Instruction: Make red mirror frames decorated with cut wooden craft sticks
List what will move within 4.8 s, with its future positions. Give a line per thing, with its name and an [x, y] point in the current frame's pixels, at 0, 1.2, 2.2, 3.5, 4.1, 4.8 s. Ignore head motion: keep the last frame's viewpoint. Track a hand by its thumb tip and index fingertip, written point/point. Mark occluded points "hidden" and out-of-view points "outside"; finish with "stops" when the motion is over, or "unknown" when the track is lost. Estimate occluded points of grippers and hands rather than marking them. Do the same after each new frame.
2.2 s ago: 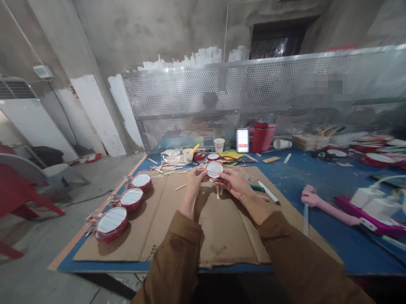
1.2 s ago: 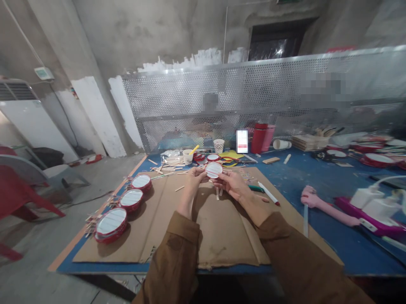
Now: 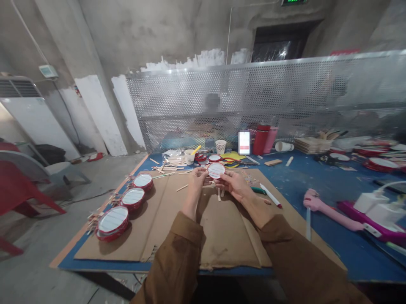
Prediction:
small round red-rimmed mirror: [216, 171] [217, 171] [217, 171] [221, 184] [220, 184] [213, 182]
left hand: [210, 169]/[206, 170] [213, 171]/[208, 168] [208, 167]/[207, 169] [217, 176]/[217, 176] [217, 177]/[218, 176] [204, 170]/[208, 173]

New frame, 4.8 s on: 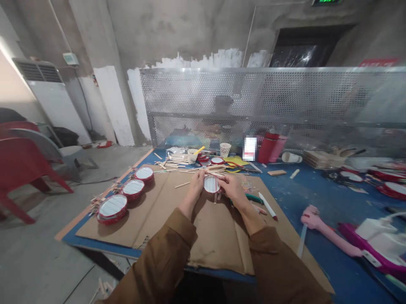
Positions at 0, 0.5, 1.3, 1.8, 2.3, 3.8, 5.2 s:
small round red-rimmed mirror: [211, 184] [173, 197] stops
green-handled cutting pliers: [252, 198] [252, 198] [252, 198] [252, 198] [252, 198] [252, 198] [201, 179]
wooden craft stick: [213, 174] [170, 164] [189, 169] [201, 173] [215, 180] [213, 180] hidden
left hand: [205, 171]/[208, 174] [171, 158]/[177, 161] unknown
right hand: [218, 180]/[216, 182] [201, 189]/[201, 189] [208, 188]/[206, 190] [241, 200]/[238, 202] [328, 232]/[324, 230] [238, 191]/[240, 186] [212, 177]/[218, 177]

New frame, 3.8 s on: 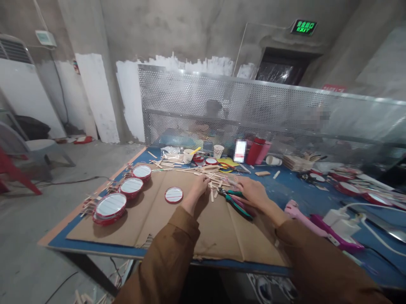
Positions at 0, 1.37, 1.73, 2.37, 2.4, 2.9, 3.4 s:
green-handled cutting pliers: [233, 198] [209, 176] [207, 178] [228, 179] [229, 179] [219, 183] [214, 188]
wooden craft stick: [209, 179] hidden hidden [201, 170] stops
right hand: [232, 189]/[234, 185] [211, 176]/[215, 177] [205, 180]/[206, 176] [228, 170]/[227, 172] [229, 170]/[227, 173] [214, 179]/[215, 176] [208, 185]/[211, 182]

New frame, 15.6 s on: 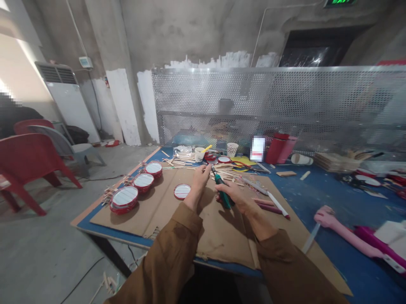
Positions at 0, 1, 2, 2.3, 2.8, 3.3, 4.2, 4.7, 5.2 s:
right hand: [215, 187]/[216, 190] [217, 185]/[218, 186] [217, 184]/[218, 185] [217, 183]/[219, 185] [217, 185]/[219, 186] [219, 185]/[220, 186] [219, 182]/[219, 185] [218, 184]/[219, 186] [221, 181]/[220, 185]

